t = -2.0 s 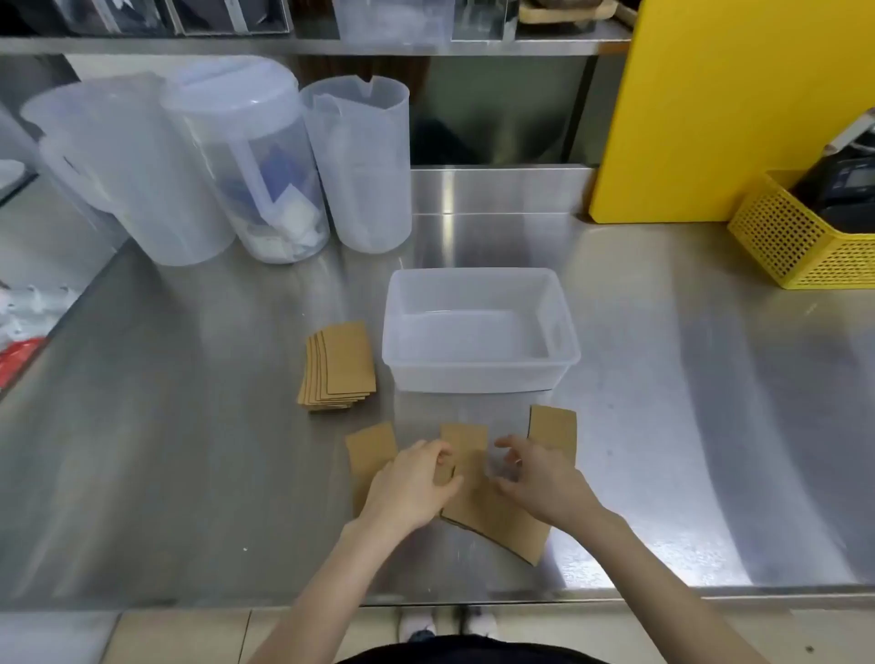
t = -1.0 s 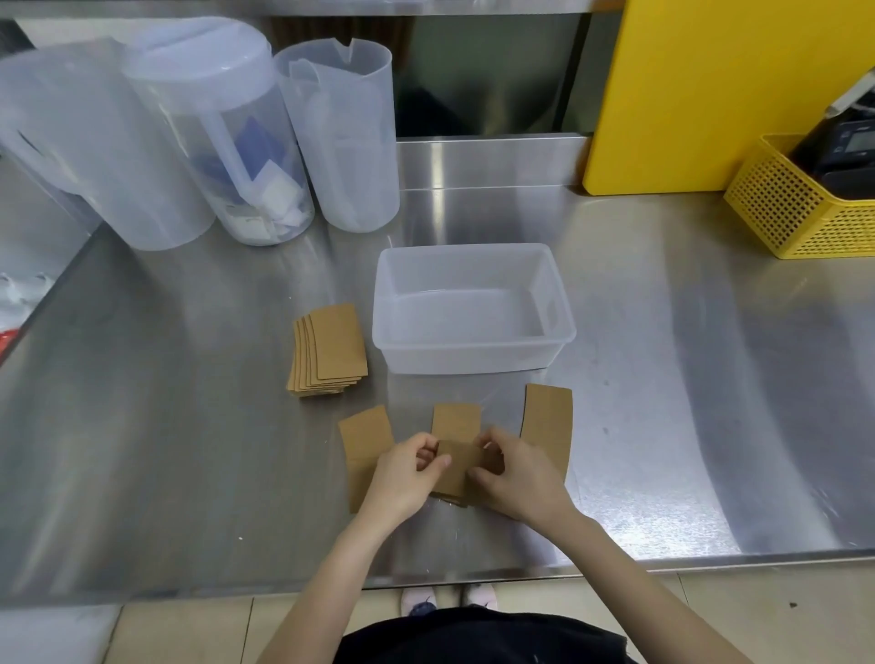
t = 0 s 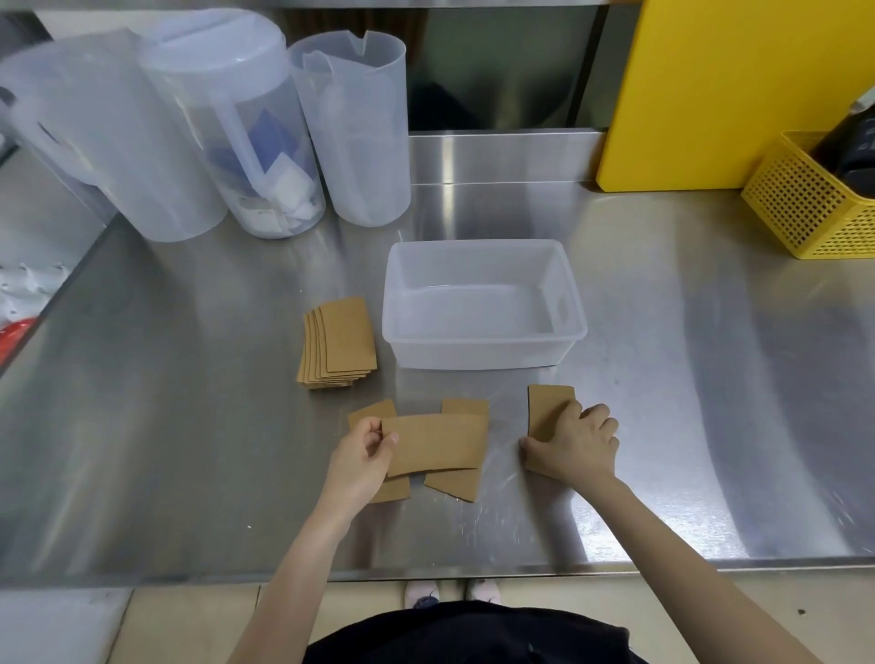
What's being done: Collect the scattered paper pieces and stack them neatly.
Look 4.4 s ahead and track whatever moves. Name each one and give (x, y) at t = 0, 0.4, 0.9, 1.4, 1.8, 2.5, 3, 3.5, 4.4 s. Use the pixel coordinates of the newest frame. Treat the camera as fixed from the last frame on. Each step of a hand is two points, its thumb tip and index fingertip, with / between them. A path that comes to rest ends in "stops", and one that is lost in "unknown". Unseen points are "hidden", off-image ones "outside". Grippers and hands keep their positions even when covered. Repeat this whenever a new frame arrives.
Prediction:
brown cardboard sleeve: (548, 418) (510, 408) (434, 442) (389, 445) (358, 452) (361, 447) hidden hidden hidden
brown cardboard sleeve: (458, 475) (458, 475) (458, 475) (458, 475) (437, 455) (414, 447) (329, 466) (284, 480) (280, 486)
brown cardboard sleeve: (381, 452) (381, 452) (381, 452) (381, 452) (381, 452) (381, 452) (381, 452) (338, 476) (359, 449)
left hand: (392, 429)/(393, 428) (391, 429)/(392, 426) (405, 429)/(406, 421) (350, 437)/(347, 429) (323, 449)/(319, 441) (340, 438)/(339, 431) (347, 444)/(340, 431) (273, 477)/(262, 467) (266, 481)/(256, 472)
right hand: (523, 437)/(570, 415) (515, 442)/(527, 371) (463, 465)/(439, 405) (458, 439)/(468, 383) (452, 455)/(482, 397) (441, 397)/(427, 375) (370, 429)/(358, 410) (377, 447)/(379, 400) (400, 390)/(390, 352)

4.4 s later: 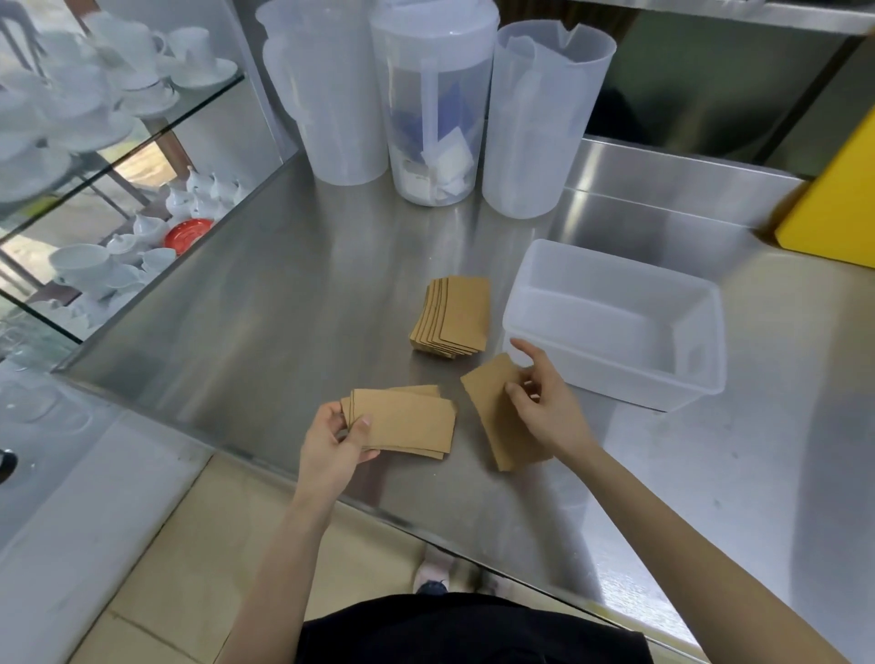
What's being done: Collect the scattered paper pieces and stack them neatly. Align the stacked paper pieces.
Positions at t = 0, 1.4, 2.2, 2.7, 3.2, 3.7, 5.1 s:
brown cardboard sleeve: (502, 412) (521, 411) (548, 455) (544, 445) (547, 445) (542, 420) (457, 285)
left hand: (363, 414)/(357, 404) (487, 405)/(483, 389) (519, 444)/(529, 416) (515, 439)/(506, 388) (511, 434)/(516, 408) (508, 393)/(510, 377) (454, 275)/(446, 264)
right hand: (506, 378)/(507, 339) (531, 437)/(563, 390) (586, 473)/(597, 440) (578, 470)/(584, 435) (587, 467)/(586, 434) (580, 433)/(578, 414) (467, 286)/(479, 286)

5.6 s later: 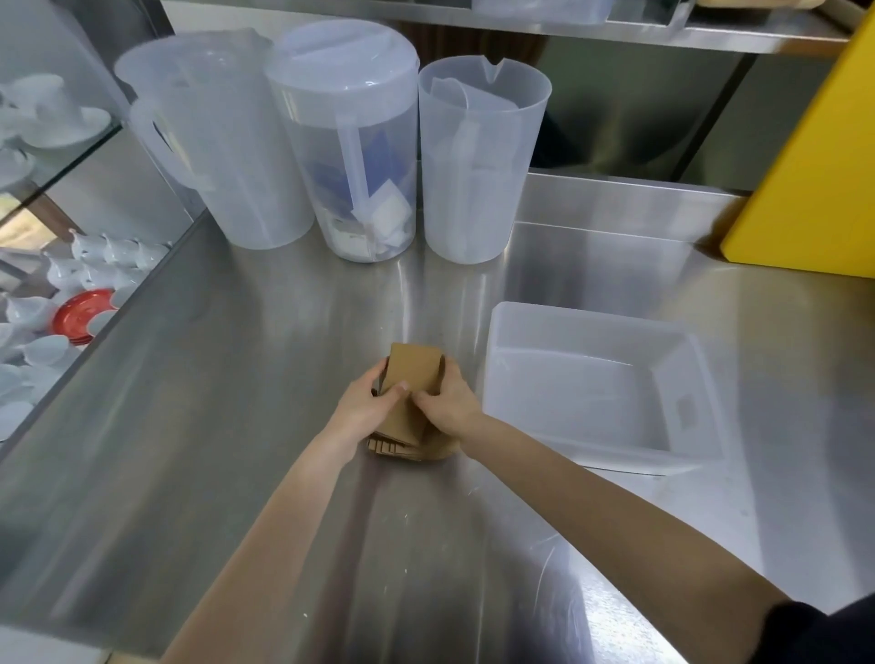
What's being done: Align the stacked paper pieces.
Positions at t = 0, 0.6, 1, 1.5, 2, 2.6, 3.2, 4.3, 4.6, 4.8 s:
brown cardboard sleeve: (412, 389) (396, 411) (392, 435) hidden hidden hidden hidden hidden hidden hidden
stack of brown cardboard sleeves: (410, 430) (395, 433) (390, 453) (467, 505) (559, 513) (560, 521) (567, 529) (552, 527) (554, 524) (569, 524)
left hand: (409, 380)/(390, 354) (394, 403)/(363, 374) (389, 432)/(366, 388) (472, 539)/(440, 450) (549, 552)/(517, 461) (560, 562)/(534, 450) (542, 562)/(510, 480) (514, 548)/(487, 454) (501, 538)/(483, 459) (528, 545)/(499, 460)
right hand: (409, 387)/(445, 355) (373, 417)/(399, 405) (385, 456)/(399, 426) (471, 540)/(484, 459) (545, 563)/(571, 470) (533, 560)/(556, 468) (577, 554)/(575, 456) (579, 559)/(583, 474) (584, 558)/(587, 484) (594, 551)/(597, 473)

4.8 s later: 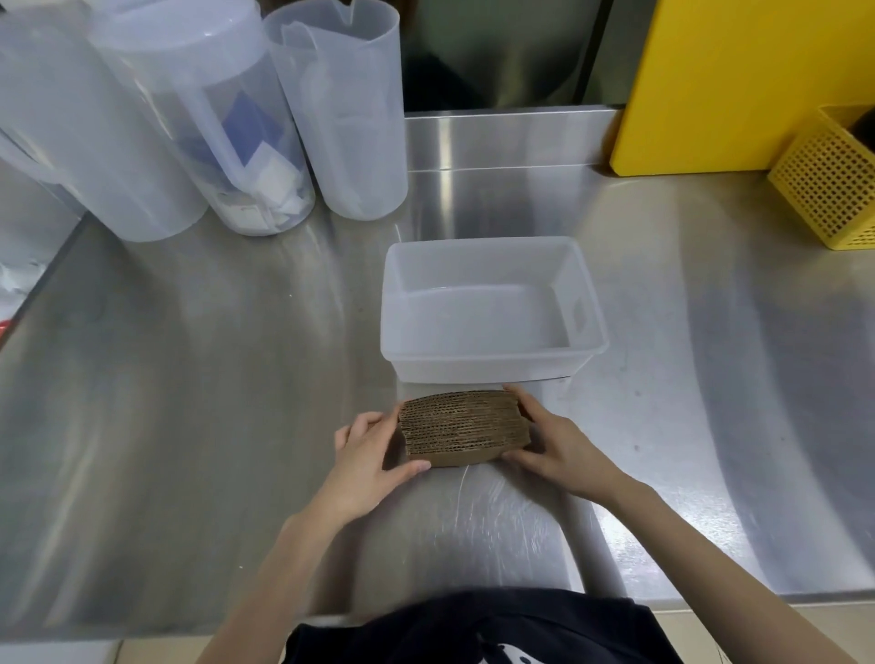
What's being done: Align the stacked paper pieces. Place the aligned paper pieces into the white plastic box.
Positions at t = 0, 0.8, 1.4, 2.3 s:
stack of brown cardboard sleeves: (463, 427) (476, 405) (458, 284) (434, 309)
left hand: (434, 456)/(409, 391) (435, 421)/(437, 370) (428, 258)/(442, 254) (433, 277)/(421, 290)
right hand: (502, 451)/(498, 383) (512, 436)/(511, 378) (482, 312)/(488, 282) (431, 339)/(447, 342)

